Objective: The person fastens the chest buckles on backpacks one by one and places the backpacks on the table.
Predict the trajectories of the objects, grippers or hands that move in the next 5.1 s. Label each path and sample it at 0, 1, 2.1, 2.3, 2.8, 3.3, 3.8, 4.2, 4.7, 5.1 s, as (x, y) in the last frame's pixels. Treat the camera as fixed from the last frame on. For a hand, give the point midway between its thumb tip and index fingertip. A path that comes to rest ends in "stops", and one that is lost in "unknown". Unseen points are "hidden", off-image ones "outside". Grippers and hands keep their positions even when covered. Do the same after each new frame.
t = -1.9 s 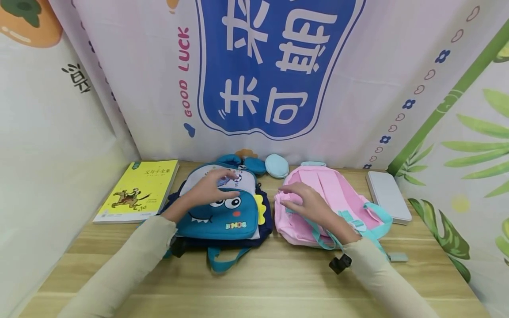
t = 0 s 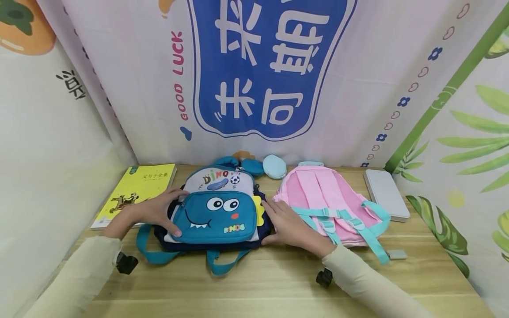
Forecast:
blue dinosaur backpack: (216, 208) (215, 207) (220, 204) (222, 203) (233, 201) (239, 199) (241, 197) (242, 194) (241, 193) (231, 193)
left hand: (181, 211) (182, 214) (186, 216) (189, 216) (199, 214) (205, 213) (209, 213) (216, 212) (226, 211) (213, 211)
right hand: (254, 221) (252, 215) (251, 196) (254, 193) (259, 184) (257, 182) (249, 171) (241, 165) (225, 160) (212, 164)

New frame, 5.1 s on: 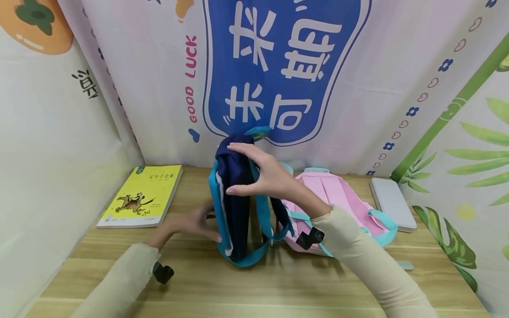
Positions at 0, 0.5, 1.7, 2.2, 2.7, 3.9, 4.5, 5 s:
blue dinosaur backpack: (239, 196) (235, 198) (222, 196) (212, 196) (207, 200) (216, 211) (222, 212) (224, 212)
left hand: (219, 214) (203, 172) (196, 167) (180, 166) (170, 170) (166, 201) (169, 216) (171, 223)
right hand: (222, 167) (215, 171) (235, 189) (239, 220) (236, 228) (245, 234) (248, 234) unknown

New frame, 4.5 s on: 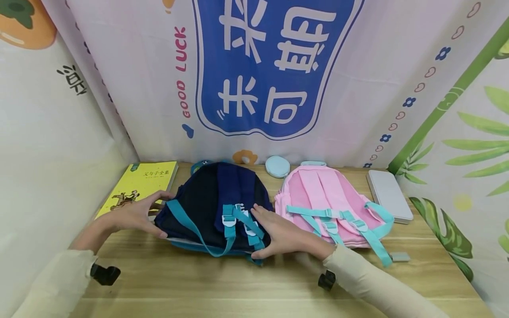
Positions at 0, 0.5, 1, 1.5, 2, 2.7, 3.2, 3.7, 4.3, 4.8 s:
left hand: (164, 213) (166, 220) (170, 220) (167, 219) (172, 191) (230, 192) (239, 207) (227, 211) (223, 214) (220, 212)

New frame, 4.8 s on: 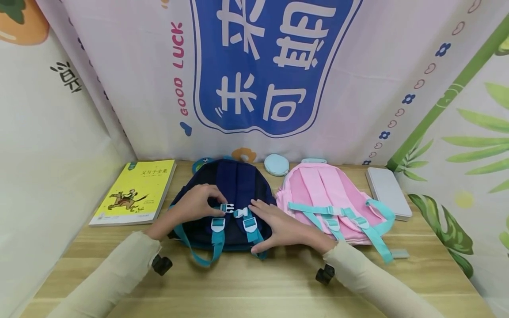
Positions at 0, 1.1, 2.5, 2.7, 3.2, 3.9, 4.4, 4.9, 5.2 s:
left hand: (219, 210) (207, 208) (214, 205) (214, 204) (216, 204) stops
right hand: (243, 226) (223, 218) (230, 210) stops

